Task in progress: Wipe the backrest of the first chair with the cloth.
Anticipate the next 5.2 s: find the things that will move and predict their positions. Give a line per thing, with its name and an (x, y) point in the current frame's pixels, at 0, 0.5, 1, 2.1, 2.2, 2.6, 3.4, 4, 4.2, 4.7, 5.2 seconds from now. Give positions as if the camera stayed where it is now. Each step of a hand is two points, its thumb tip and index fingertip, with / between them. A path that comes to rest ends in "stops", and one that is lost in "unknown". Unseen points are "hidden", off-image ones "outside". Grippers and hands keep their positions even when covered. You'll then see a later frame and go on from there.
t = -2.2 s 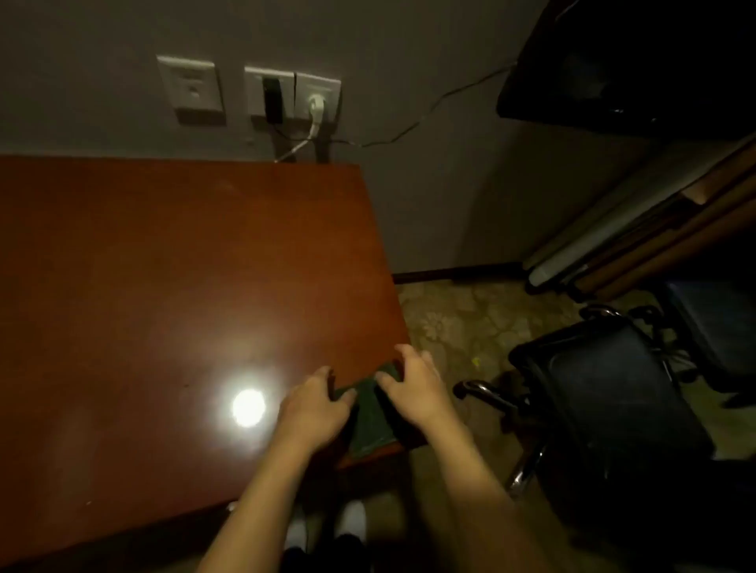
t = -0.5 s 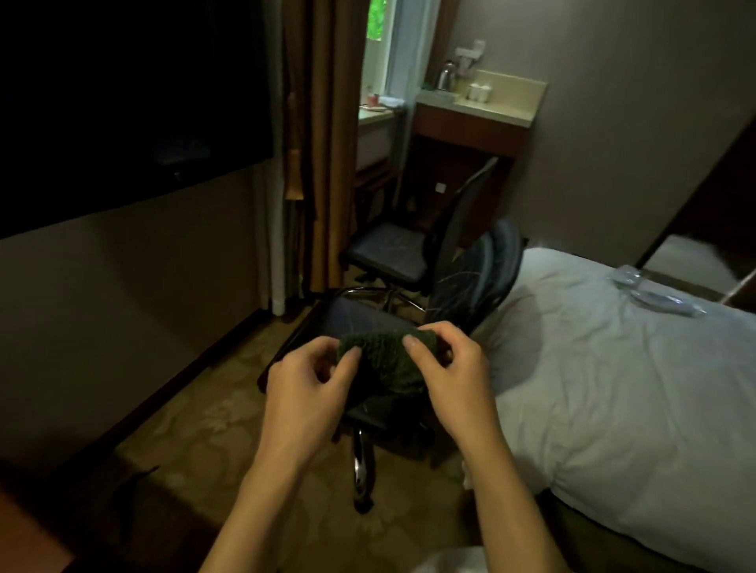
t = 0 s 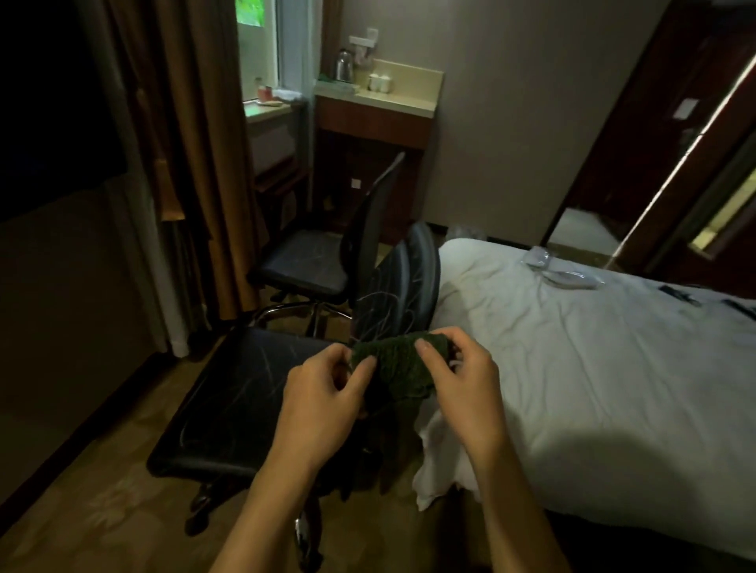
dark green cloth: (399, 365) (427, 297) (427, 276) (440, 301) (442, 298) (443, 286) (433, 229) (447, 275) (452, 296) (457, 335) (434, 327)
left hand: (374, 358)/(365, 379) (416, 295)/(409, 304) (417, 259)/(409, 268) (421, 302)/(414, 292) (425, 303)/(412, 294) (440, 296)/(429, 292) (438, 227)/(434, 225) (446, 285)/(440, 277) (449, 308)/(446, 300) (455, 346)/(453, 346) (432, 326)/(434, 337)
right hand: (420, 339)/(421, 347) (439, 277)/(440, 284) (439, 252)/(434, 255) (443, 284)/(436, 279) (444, 280)/(436, 278) (443, 267)/(432, 267) (429, 219)/(422, 219) (445, 264)/(438, 254) (447, 279)/(442, 271) (455, 314)/(452, 305) (438, 316)/(432, 311)

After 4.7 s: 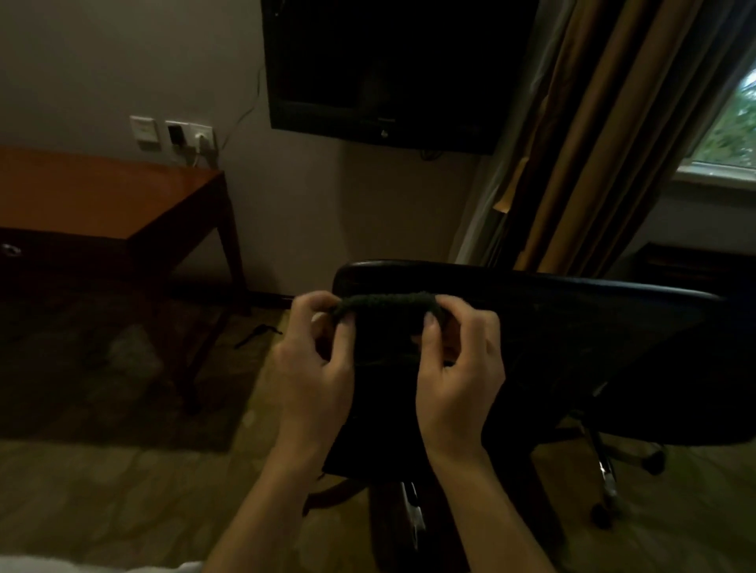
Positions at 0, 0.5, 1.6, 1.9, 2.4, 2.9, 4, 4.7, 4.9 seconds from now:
dark green cloth: (386, 325) (384, 290) (378, 328) (360, 370) (354, 354) (348, 378) (339, 424) (325, 464) (332, 468)
left hand: (352, 313)/(346, 304) (370, 271)/(353, 279) (365, 313)/(347, 321) (348, 359)/(335, 369) (338, 341)/(328, 354) (337, 370)/(310, 354) (335, 416)/(324, 425) (319, 461)/(311, 467) (325, 463)/(320, 467)
right hand: (434, 317)/(441, 300) (404, 287)/(413, 282) (397, 320)/(409, 313) (372, 363)/(381, 362) (366, 350)/(375, 346) (360, 376)/(367, 372) (348, 416)/(352, 414) (335, 460)/(340, 454) (343, 462)/(346, 455)

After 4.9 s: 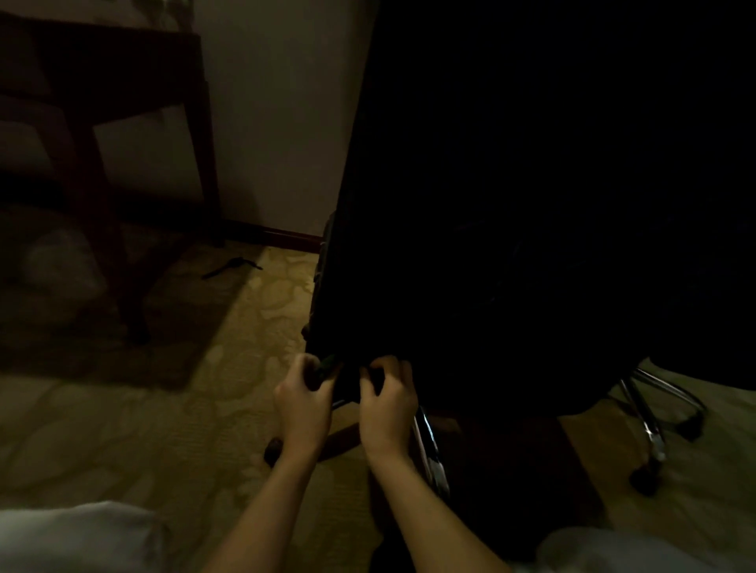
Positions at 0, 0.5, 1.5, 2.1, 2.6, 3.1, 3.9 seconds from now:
dark green cloth: (346, 378) (457, 395) (583, 407) (569, 407) (511, 400) (605, 401) (454, 398)
left hand: (334, 371)/(328, 373) (416, 388)/(428, 379) (559, 403)/(554, 395) (542, 392)/(539, 384) (485, 390)/(478, 379) (577, 392)/(573, 383) (429, 392)/(424, 380)
right hand: (362, 370)/(368, 360) (476, 392)/(484, 387) (609, 407)/(604, 394) (586, 391)/(592, 384) (530, 386)/(530, 383) (626, 387)/(627, 384) (483, 391)/(482, 382)

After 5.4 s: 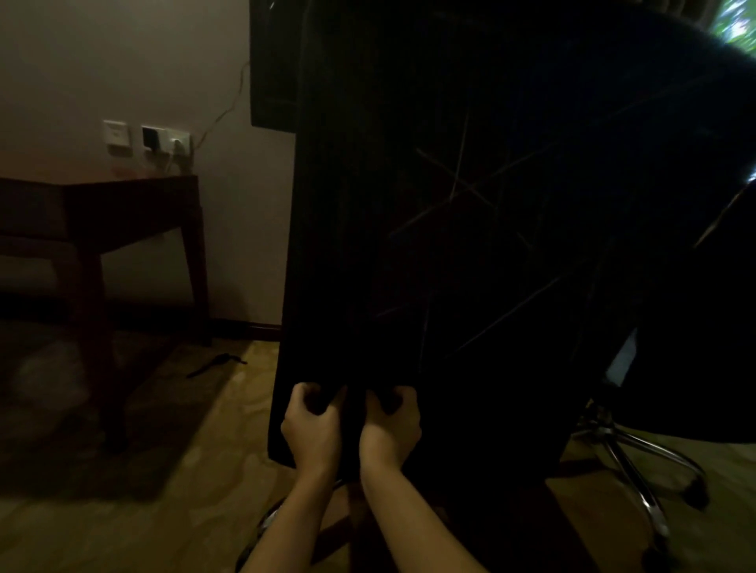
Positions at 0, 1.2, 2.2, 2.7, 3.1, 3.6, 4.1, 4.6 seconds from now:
dark green cloth: (354, 399) (380, 202) outside outside outside outside (719, 30) (573, 1)
left hand: (342, 385)/(331, 389) (356, 184)/(342, 189) outside outside outside outside (687, 16)/(688, 6) outside
right hand: (376, 387)/(385, 386) (407, 190)/(420, 196) outside outside outside (555, 43)/outside (714, 59)/(727, 37) (568, 35)/outside

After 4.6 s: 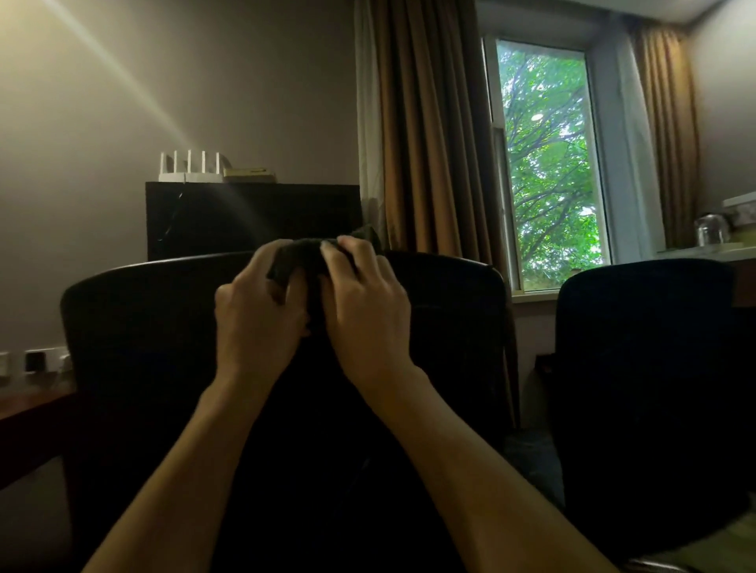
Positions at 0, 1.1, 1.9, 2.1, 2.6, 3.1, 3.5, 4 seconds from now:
dark green cloth: (313, 262) (459, 332) (478, 450) (483, 463) (470, 517) (495, 472) outside outside
left hand: (304, 266)/(300, 238) (438, 289)/(403, 232) (464, 422)/(449, 414) (503, 470)/(467, 439) (468, 513)/(459, 501) (480, 468)/(472, 469) outside (465, 566)/(456, 558)
right hand: (323, 279)/(327, 248) (476, 339)/(478, 329) (490, 467)/(500, 443) (484, 464)/(495, 442) (471, 522)/(479, 497) (503, 457)/(523, 441) outside (508, 548)/(516, 543)

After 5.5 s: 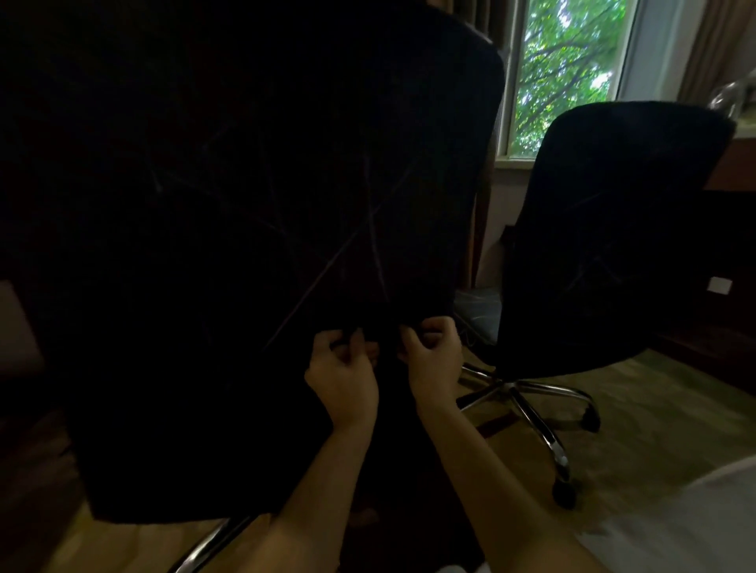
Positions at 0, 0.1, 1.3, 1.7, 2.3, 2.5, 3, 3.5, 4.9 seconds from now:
dark green cloth: (387, 348) (389, 317) (412, 136) (411, 120) (360, 213) (363, 142) (340, 217) (340, 107) (329, 419)
left hand: (354, 329)/(350, 330) (355, 300)/(350, 301) (395, 124)/(372, 118) (393, 101)/(373, 100) (348, 204)/(324, 202) (370, 127)/(325, 125) (329, 204)/(303, 206) (326, 85)/(300, 90) (313, 413)/(304, 414)
right hand: (405, 324)/(417, 324) (410, 296)/(423, 295) (436, 130)/(452, 132) (436, 108)/(453, 110) (378, 203)/(395, 207) (385, 128)/(404, 142) (359, 209)/(370, 213) (363, 97)/(380, 93) (346, 403)/(356, 398)

